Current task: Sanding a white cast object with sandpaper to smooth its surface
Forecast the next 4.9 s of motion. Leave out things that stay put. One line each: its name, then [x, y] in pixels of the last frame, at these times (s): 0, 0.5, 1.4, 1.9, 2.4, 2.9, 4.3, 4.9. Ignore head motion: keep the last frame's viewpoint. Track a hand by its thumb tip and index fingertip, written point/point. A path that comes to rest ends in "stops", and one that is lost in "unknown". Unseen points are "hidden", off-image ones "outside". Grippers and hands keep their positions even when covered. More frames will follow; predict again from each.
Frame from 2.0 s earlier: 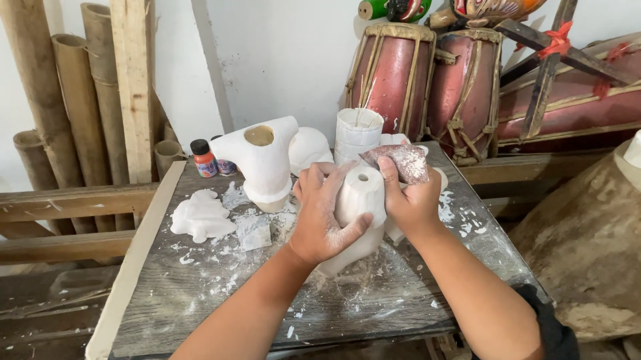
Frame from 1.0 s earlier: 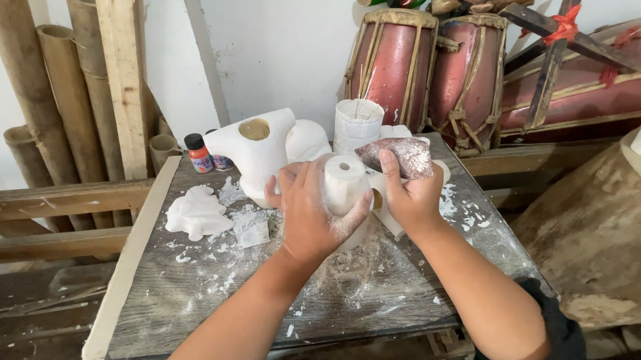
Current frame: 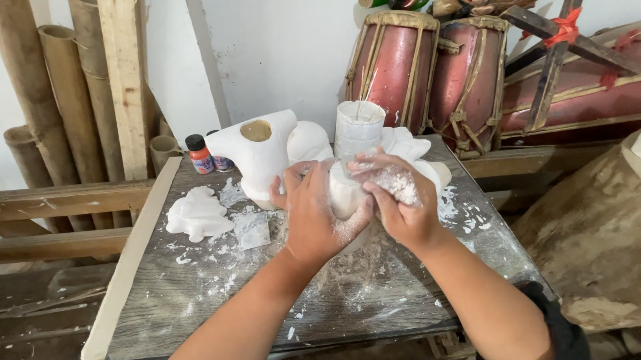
folded reddish sandpaper: [391, 180] [394, 175] [386, 185] [389, 186] [390, 185] [393, 179] [407, 164] [384, 190]
right hand: [364, 177]/[365, 160] [364, 172]/[363, 167] [357, 183]/[356, 176] [357, 181]/[361, 172] [358, 183]/[360, 177] [372, 176]/[371, 170] [375, 156]/[378, 152] [357, 196]/[360, 184]

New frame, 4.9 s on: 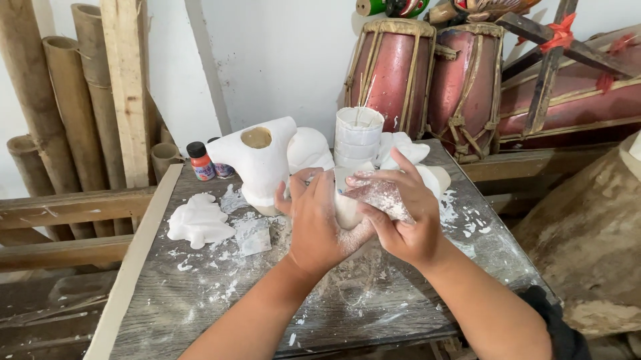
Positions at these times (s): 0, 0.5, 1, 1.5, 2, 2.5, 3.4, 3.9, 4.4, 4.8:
folded reddish sandpaper: [383, 196] [389, 189] [391, 186] [396, 177] [391, 176] [393, 177] stops
right hand: [356, 202]/[359, 190] [368, 191]/[372, 174] [369, 185]/[370, 176] [369, 179]/[370, 170] [359, 202]/[360, 200] [371, 177]/[377, 160] [369, 191]/[392, 142] [367, 184]/[364, 176] [367, 186]/[366, 174] [368, 186]/[367, 168]

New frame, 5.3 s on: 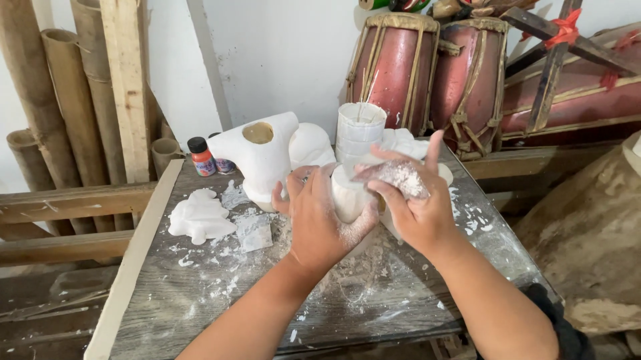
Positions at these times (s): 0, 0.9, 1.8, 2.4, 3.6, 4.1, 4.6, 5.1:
white cast puppet torso: [348, 204] [360, 209] [351, 202] [345, 204] [350, 212] stops
folded reddish sandpaper: [396, 177] [424, 156] [386, 164] [387, 159] [375, 167] [376, 165] [378, 168] [387, 170]
left hand: [377, 211]/[342, 171] [390, 227]/[361, 177] [337, 179]/[343, 154] [365, 191]/[318, 152] [373, 195]/[337, 166] stops
right hand: [370, 179]/[370, 180] [405, 157]/[409, 151] [375, 155]/[376, 173] [371, 168]/[372, 152] [378, 169]/[357, 160] [388, 178]/[371, 190] [378, 173]/[361, 186] [399, 179]/[379, 205]

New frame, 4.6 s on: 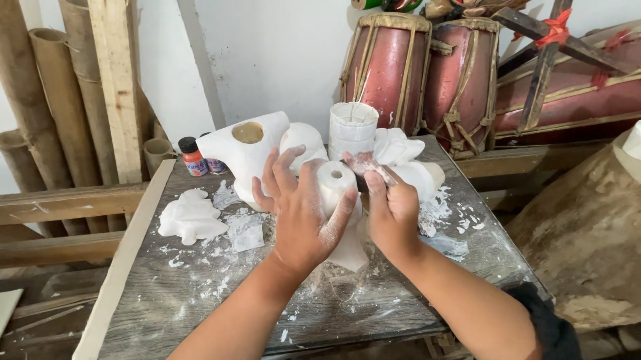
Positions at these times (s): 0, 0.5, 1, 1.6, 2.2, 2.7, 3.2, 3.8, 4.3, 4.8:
folded reddish sandpaper: [367, 167] [376, 169] [376, 178] [373, 173] [388, 189] [386, 189] [386, 186] stops
right hand: [367, 172]/[351, 185] [388, 178]/[369, 204] [378, 180]/[364, 202] [380, 186]/[369, 208] [379, 182]/[363, 162] [376, 182]/[357, 161] [373, 177]/[352, 161] stops

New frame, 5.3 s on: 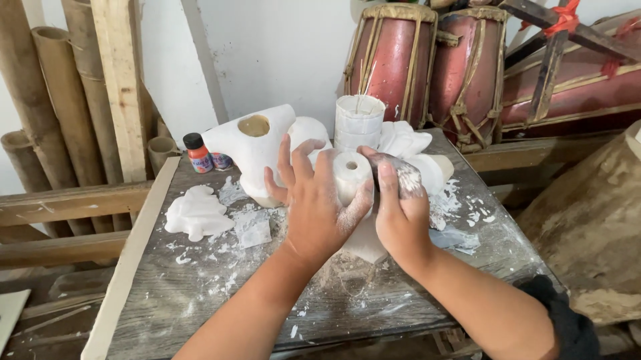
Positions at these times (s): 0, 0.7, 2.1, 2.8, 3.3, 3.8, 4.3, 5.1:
folded reddish sandpaper: [400, 173] [399, 169] [398, 169] [397, 165] [399, 166] [407, 173] [407, 174] [402, 153]
right hand: [385, 164]/[362, 151] [380, 158]/[359, 150] [382, 156]/[363, 147] [364, 146]/[351, 162] [382, 154]/[356, 155] [397, 158]/[366, 166] [399, 158]/[375, 160] [399, 137]/[374, 146]

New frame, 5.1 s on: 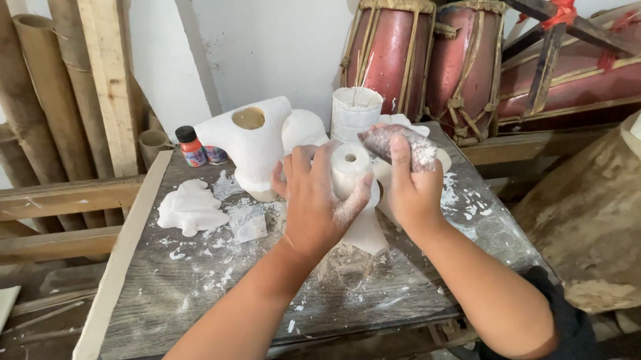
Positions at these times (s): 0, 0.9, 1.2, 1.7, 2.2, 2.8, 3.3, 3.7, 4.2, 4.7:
folded reddish sandpaper: [403, 146] [409, 151] [403, 152] [406, 152] [412, 156] [422, 145] [395, 153] [383, 166] [385, 164] [387, 169]
left hand: [371, 182]/[336, 146] [347, 169]/[330, 126] [382, 192]/[322, 140] [383, 192]/[337, 146] [375, 201]/[347, 151] [379, 208]/[364, 158] [375, 194]/[337, 158] [367, 178]/[330, 157] [364, 174]/[330, 156] [370, 179]/[330, 160]
right hand: [400, 129]/[374, 139] [393, 128]/[378, 148] [394, 133]/[378, 160] [393, 133]/[382, 164] [399, 143]/[394, 174] [412, 127]/[392, 136] [378, 150]/[374, 157] [369, 160]/[347, 161] [372, 159]/[357, 156] [372, 171]/[362, 177]

